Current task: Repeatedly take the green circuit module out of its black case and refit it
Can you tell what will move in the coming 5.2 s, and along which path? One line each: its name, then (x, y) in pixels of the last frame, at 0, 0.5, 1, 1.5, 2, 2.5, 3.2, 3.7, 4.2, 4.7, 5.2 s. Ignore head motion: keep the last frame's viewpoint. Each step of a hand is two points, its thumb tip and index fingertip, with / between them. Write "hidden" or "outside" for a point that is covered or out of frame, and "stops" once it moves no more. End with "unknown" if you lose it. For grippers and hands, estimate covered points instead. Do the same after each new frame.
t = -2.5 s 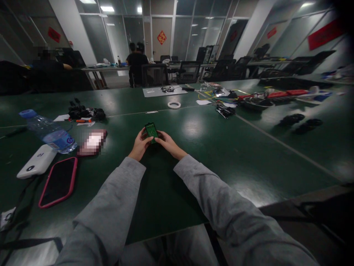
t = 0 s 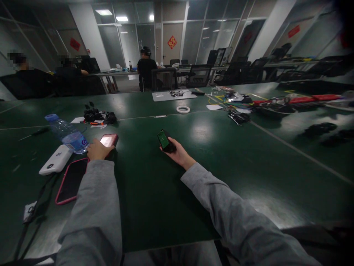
red phone with lit timer screen: hidden (117, 130) (117, 129) (116, 130) (115, 130) (116, 128) (117, 127) (143, 118) (141, 118) (119, 135) (104, 147)

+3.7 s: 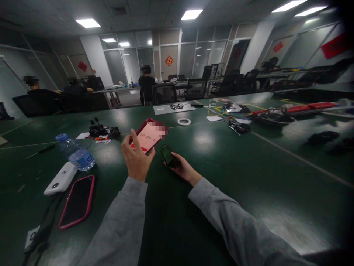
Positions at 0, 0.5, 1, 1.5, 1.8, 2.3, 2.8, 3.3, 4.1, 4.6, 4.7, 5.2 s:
green circuit module: (166, 154) (167, 155) (167, 156) (166, 156) hidden hidden hidden (157, 158) (162, 159) (162, 159) (163, 159) (165, 158)
red phone with lit timer screen: (148, 137) (146, 136) (125, 152) (109, 164) stops
right hand: (172, 154)/(168, 154) (172, 154)/(169, 154) (172, 154)/(169, 153) (171, 155)/(170, 153) (170, 157)/(171, 150) (166, 161)/(172, 149) (163, 165)/(168, 153) (164, 164)/(169, 152) (172, 156)/(173, 151) stops

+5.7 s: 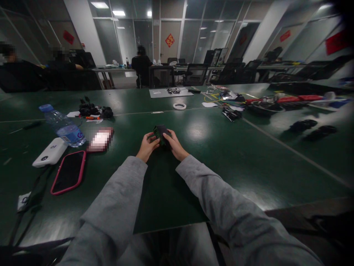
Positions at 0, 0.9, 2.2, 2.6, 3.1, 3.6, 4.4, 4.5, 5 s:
green circuit module: (158, 135) (158, 135) (155, 135) (152, 136) (149, 137) stops
left hand: (160, 139)/(154, 134) (159, 137)/(155, 132) (156, 136)/(153, 132) (149, 136)/(152, 133) (147, 137)/(152, 132) stops
right hand: (164, 134)/(165, 130) (165, 132)/(167, 131) (167, 132)/(170, 129) (171, 129)/(166, 131) (172, 128)/(165, 131) (167, 131)/(164, 130) stops

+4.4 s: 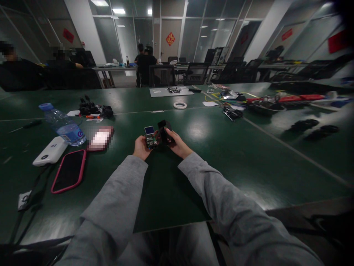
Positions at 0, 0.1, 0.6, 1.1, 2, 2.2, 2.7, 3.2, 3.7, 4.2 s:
green circuit module: (150, 137) (150, 137) (150, 137) (150, 137) (150, 137) (150, 137) (145, 135) (128, 128) (136, 130) (138, 131)
black plastic case: (165, 132) (165, 132) (164, 132) (164, 133) (164, 133) (164, 133) (160, 133) (157, 138) (156, 135) (158, 134)
left hand: (147, 137)/(154, 132) (147, 137)/(154, 131) (147, 137)/(153, 132) (147, 137)/(153, 133) (147, 136)/(152, 130) (147, 137)/(152, 131) (143, 135)/(147, 128) (125, 129)/(128, 123) (134, 130)/(137, 124) (135, 130)/(139, 125)
right hand: (167, 130)/(165, 129) (167, 130)/(164, 130) (167, 130)/(164, 132) (166, 131)/(164, 132) (168, 130)/(166, 131) (168, 130)/(165, 131) (165, 133)/(164, 129) (164, 134)/(162, 130) (157, 146)/(157, 130) (156, 148)/(162, 126)

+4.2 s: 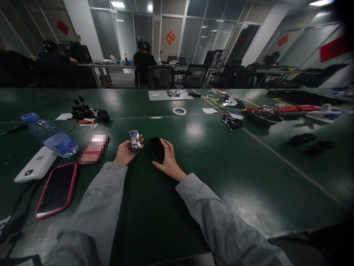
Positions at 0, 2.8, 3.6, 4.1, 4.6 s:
black plastic case: (157, 149) (152, 144) (158, 146) (200, 146) (252, 147)
right hand: (154, 162)/(161, 139) (164, 179)/(158, 177) (162, 152)/(165, 140) unknown

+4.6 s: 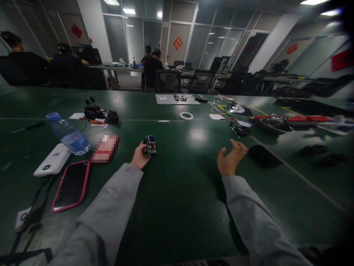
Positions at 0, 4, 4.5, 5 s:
green circuit module: (150, 146) hidden (167, 141) (162, 140)
black plastic case: (264, 157) hidden (169, 144) (164, 141)
left hand: (148, 145)/(149, 140) (169, 158)/(171, 153) (159, 142)/(157, 139) (161, 140)/(159, 136)

